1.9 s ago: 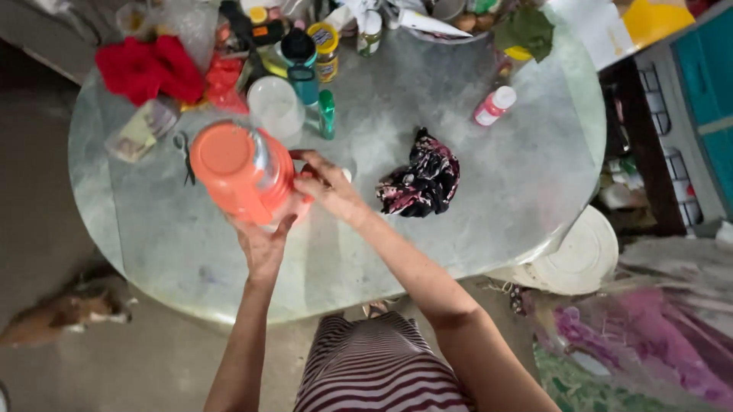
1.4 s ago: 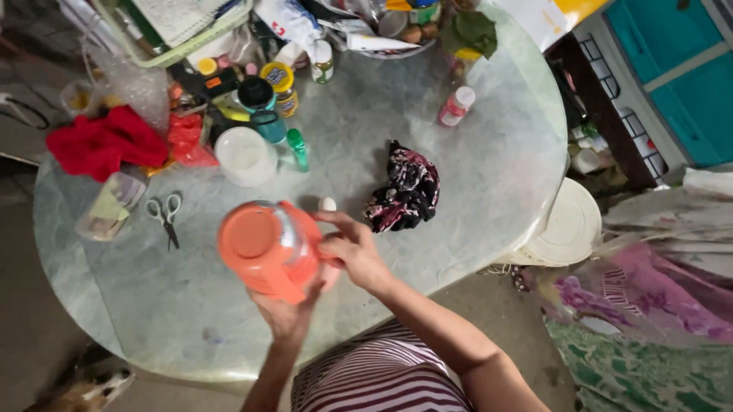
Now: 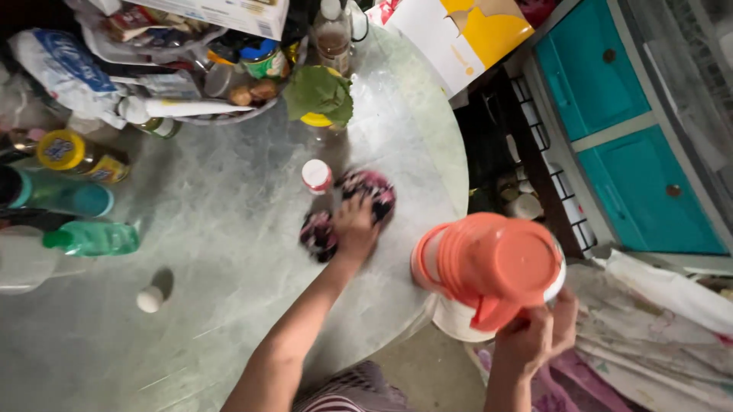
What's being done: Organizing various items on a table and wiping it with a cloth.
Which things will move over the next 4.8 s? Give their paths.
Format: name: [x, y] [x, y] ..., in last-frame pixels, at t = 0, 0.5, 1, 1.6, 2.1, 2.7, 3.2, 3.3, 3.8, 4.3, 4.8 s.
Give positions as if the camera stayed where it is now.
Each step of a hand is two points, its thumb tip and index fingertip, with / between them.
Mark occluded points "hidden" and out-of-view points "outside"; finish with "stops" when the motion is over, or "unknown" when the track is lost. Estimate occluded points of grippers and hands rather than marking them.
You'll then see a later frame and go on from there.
orange thermos flask: [487, 268] [492, 274] [496, 279] [440, 116] [373, 121] stops
black and pink floral cloth: [349, 212] [388, 72] [409, 158] [313, 286] [321, 292] [289, 299] [258, 318] [257, 313] [196, 204] [189, 235] [191, 230]
green plastic bottle: [94, 238] [94, 238] [94, 238] [94, 238] [94, 238] [94, 238] [107, 238] [111, 252] [98, 290] stops
left hand: [378, 226]/[368, 199] [410, 86]/[388, 56] [414, 187]/[416, 163] [327, 327]/[321, 306] [332, 334]/[322, 306] [168, 307]/[121, 298] [136, 241]/[102, 235] [137, 253]/[106, 247] [127, 290]/[94, 279] [124, 290]/[91, 280] [121, 292]/[90, 281]

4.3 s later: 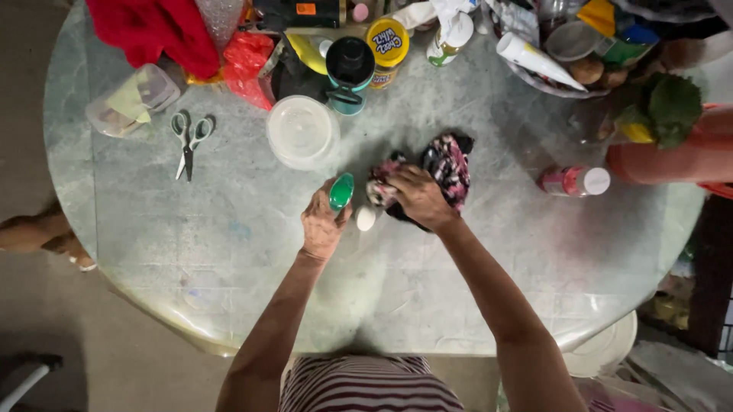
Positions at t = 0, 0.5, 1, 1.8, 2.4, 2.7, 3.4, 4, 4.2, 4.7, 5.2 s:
black and pink floral cloth: [426, 177] [421, 173] [421, 169] [490, 132] [430, 223] [502, 276] stops
green plastic bottle: [341, 192] [342, 196] [345, 197] [341, 196] [338, 192] [398, 151] [463, 69] [468, 66] stops
pink bottle with white cap: [575, 181] [575, 181] [575, 181] [575, 181] [575, 181] [575, 181] [575, 181] [560, 170] [500, 113] [485, 100] [485, 100]
left hand: [348, 201]/[333, 180] [348, 203]/[333, 182] [351, 213]/[335, 185] [347, 205]/[337, 182] [351, 199]/[332, 184] [401, 156]/[388, 134] [456, 98]/[441, 67] [554, 184]/[552, 150] [507, 130]/[492, 101] [477, 135]/[446, 109] [371, 91]/[349, 19]
right hand: [395, 191]/[389, 183] [372, 171]/[376, 156] [374, 170]/[375, 157] [482, 100]/[516, 90] [412, 243]/[409, 218] [487, 272]/[502, 253] [504, 262]/[531, 250] [503, 260]/[529, 248] stops

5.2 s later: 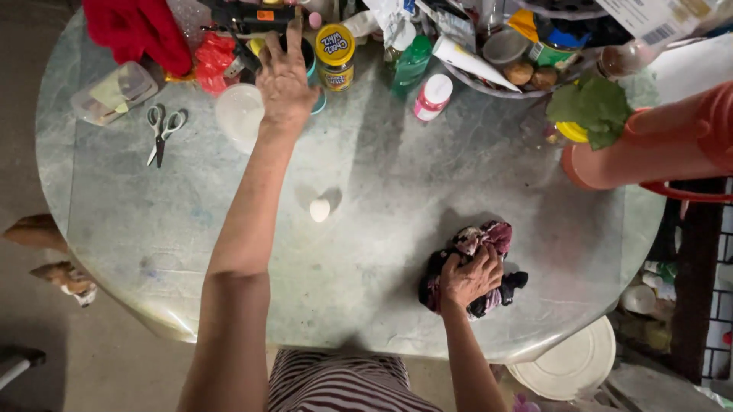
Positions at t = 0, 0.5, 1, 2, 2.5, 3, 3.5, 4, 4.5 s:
black and pink floral cloth: [472, 271] [472, 271] [472, 271] [472, 271] [472, 271] [472, 271] [435, 272] [376, 241] [376, 241]
teal water bottle with black lid: [305, 74] [385, 121] [461, 195] [441, 197] stops
translucent round plastic container: [240, 116] [240, 116] [240, 116] [254, 120] [331, 156] [358, 157] [360, 156] [351, 151] [351, 151]
plain yellow lid: [263, 54] [263, 54] [263, 54] [263, 54] [263, 54] [263, 54] [263, 54] [263, 54] [279, 58]
left hand: [322, 84]/[294, 15] [401, 155]/[404, 102] [462, 226]/[481, 176] [296, 139]/[254, 118] [352, 184]/[328, 147] [374, 185]/[359, 147] [375, 186]/[351, 139] [263, 124]/[260, 106] [305, 99]/[304, 79]
right hand: [459, 253]/[483, 241] [459, 253]/[482, 244] [434, 288]/[452, 266] [418, 255]/[441, 241] [417, 253]/[436, 240] [420, 255]/[438, 242] [376, 232]/[380, 226] [281, 150]/[300, 131] [298, 113]/[314, 102]

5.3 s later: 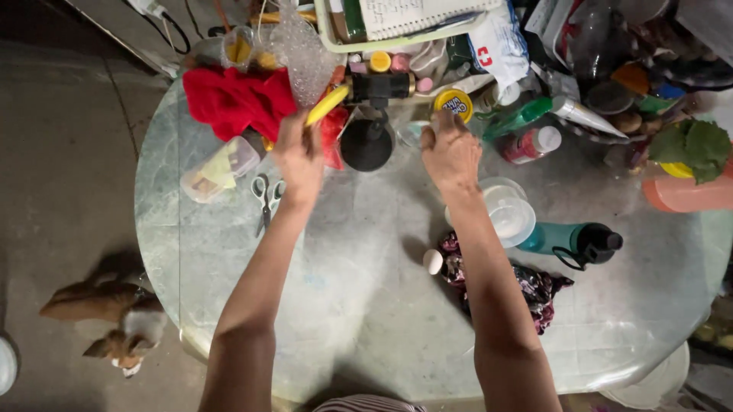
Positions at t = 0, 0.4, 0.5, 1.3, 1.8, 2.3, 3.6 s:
plain yellow lid: [328, 104] [387, 79] [388, 63] stops
small clear bottle: [415, 134] [400, 118] [400, 115] [409, 106] stops
white-handled scissors: [266, 201] [266, 201] [266, 201] [266, 201] [266, 198] [327, 222] [590, 132]
left hand: [315, 122]/[309, 110] [369, 83]/[365, 68] [372, 74]/[365, 62] [350, 113]/[354, 94] [266, 212]/[254, 206] [329, 237]/[322, 237] [428, 235]/[425, 224]
right hand: [428, 129]/[437, 117] [413, 106]/[418, 89] [415, 104]/[420, 89] [405, 122]/[428, 79] [373, 234]/[381, 213] [365, 250]/[371, 237] [592, 185]/[578, 164]

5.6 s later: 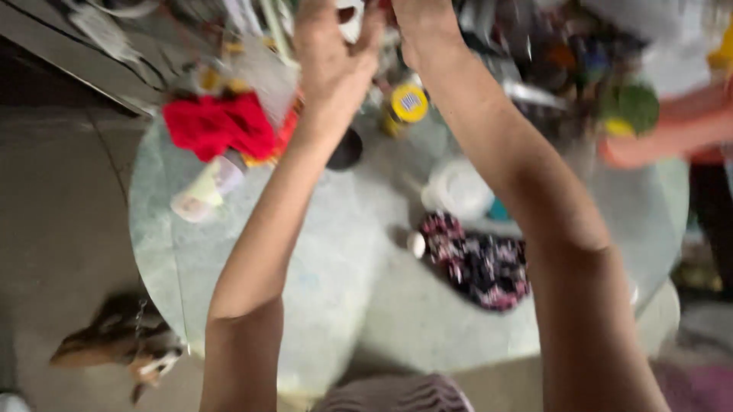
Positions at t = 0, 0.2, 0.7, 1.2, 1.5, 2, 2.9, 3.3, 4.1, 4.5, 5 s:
black and pink floral cloth: [479, 263] [479, 263] [479, 263] [492, 258] [494, 252] [449, 158] [446, 198] [423, 170] [471, 209] stops
teal water bottle with black lid: [499, 209] [499, 209] [499, 209] [499, 209] [499, 209] [499, 209] [499, 209] [499, 209] [499, 209] [533, 193] [529, 189]
translucent round plastic container: [458, 189] [458, 189] [458, 189] [463, 179] [431, 170] [368, 193] [362, 192] [362, 191] [439, 128] [440, 109] [449, 107]
left hand: [376, 6]/outside [409, 91]/[396, 67] [432, 204]/[413, 165] [465, 199]/[436, 164] [437, 189]/[419, 166] [379, 208]/[362, 188] [375, 208]/[355, 190] [373, 207]/[360, 195] [444, 149]/[417, 125] [446, 132]/[414, 115] [429, 229]/[423, 196]
right hand: outside [450, 53]/[438, 56] [595, 213]/[604, 200] [451, 261]/[449, 235] [458, 240]/[464, 220] [439, 134]/[444, 109] [428, 186]/[422, 182] [394, 167]/[383, 156] [493, 229]/[516, 219] [494, 204]/[510, 194] [492, 201]/[508, 191]

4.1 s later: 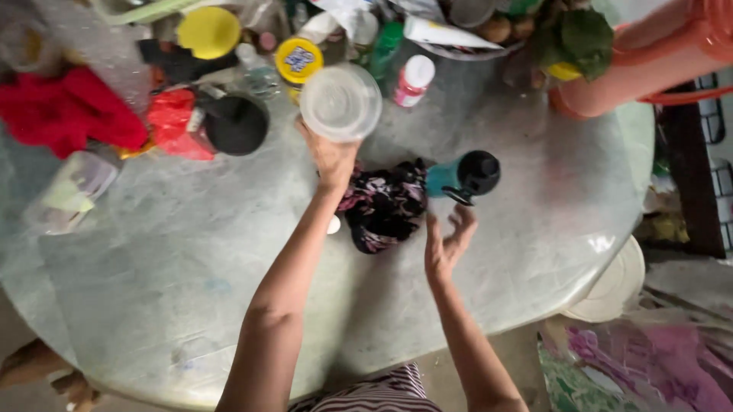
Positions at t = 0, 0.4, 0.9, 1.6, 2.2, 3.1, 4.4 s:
black and pink floral cloth: [384, 204] [384, 204] [384, 204] [384, 204] [390, 196] [558, 164] [498, 144]
teal water bottle with black lid: [464, 177] [460, 174] [458, 168] [404, 99] stops
translucent round plastic container: [340, 103] [345, 78] stops
white egg: [333, 224] [333, 224] [332, 224] [331, 223] [361, 200] [397, 182] [455, 4]
left hand: [361, 126]/[321, 100] [366, 104]/[321, 87] [353, 222]/[338, 187] [336, 229]/[332, 206] [375, 204]/[362, 182] [411, 195]/[399, 159] [374, 85]/[366, 63]
right hand: [427, 216]/[454, 202] [427, 186]/[445, 173] [426, 183]/[443, 170] [381, 121]/[410, 103] [357, 226]/[364, 186] [533, 151]/[563, 143] [464, 145]/[489, 113]

